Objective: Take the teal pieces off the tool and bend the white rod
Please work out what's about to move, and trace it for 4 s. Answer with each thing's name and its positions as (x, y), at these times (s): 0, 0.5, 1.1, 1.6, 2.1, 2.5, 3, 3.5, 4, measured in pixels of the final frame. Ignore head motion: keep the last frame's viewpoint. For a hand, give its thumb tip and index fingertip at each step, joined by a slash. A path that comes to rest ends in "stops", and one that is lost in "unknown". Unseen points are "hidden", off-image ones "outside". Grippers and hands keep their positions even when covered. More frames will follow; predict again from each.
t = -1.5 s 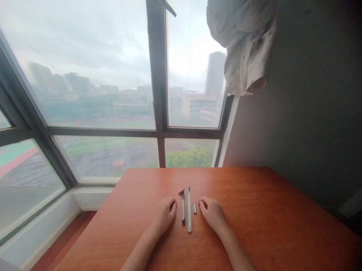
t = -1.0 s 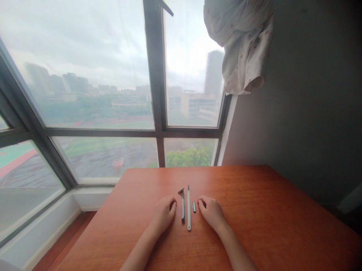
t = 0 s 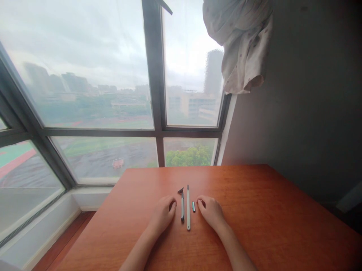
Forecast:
silver razor handle: (183, 207) (183, 207) (183, 206) (182, 199) (180, 199) (181, 202) (182, 205) stops
teal razor cartridge: (180, 190) (180, 190) (180, 190) (185, 187) (190, 189) (192, 193) (193, 197) (191, 200) (191, 202)
left hand: (174, 203)/(176, 207) (174, 203)/(177, 207) (183, 201)/(179, 207) (183, 199)/(181, 203) (184, 199)/(186, 198) (185, 204)/(186, 203) (188, 206)/(188, 211) (184, 200)/(180, 217) (185, 200)/(178, 217)
right hand: (200, 201)/(198, 204) (200, 201)/(197, 204) (200, 201)/(197, 205) (200, 202)/(196, 203) (199, 198)/(195, 201) (194, 197)/(191, 193) (194, 203)/(191, 194) (190, 210)/(188, 198) (190, 211)/(188, 198)

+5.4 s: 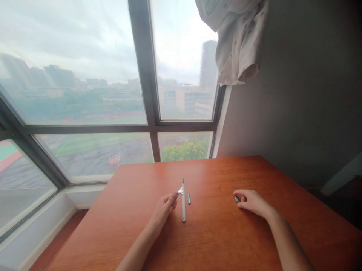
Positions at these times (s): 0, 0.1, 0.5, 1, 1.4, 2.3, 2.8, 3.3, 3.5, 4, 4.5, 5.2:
white toothbrush: (184, 201) (184, 201) (184, 201) (184, 201) (185, 198) (195, 192) stops
left hand: (176, 191)/(175, 208) (177, 191)/(175, 208) (177, 192)/(174, 209) (177, 193)/(179, 199) (177, 194)/(180, 196) stops
right hand: (240, 205)/(232, 196) (241, 205)/(233, 196) (239, 203)/(232, 192) (190, 194)/(190, 197) (185, 207)/(184, 199) (199, 192)/(194, 198) (199, 193)/(196, 196) stops

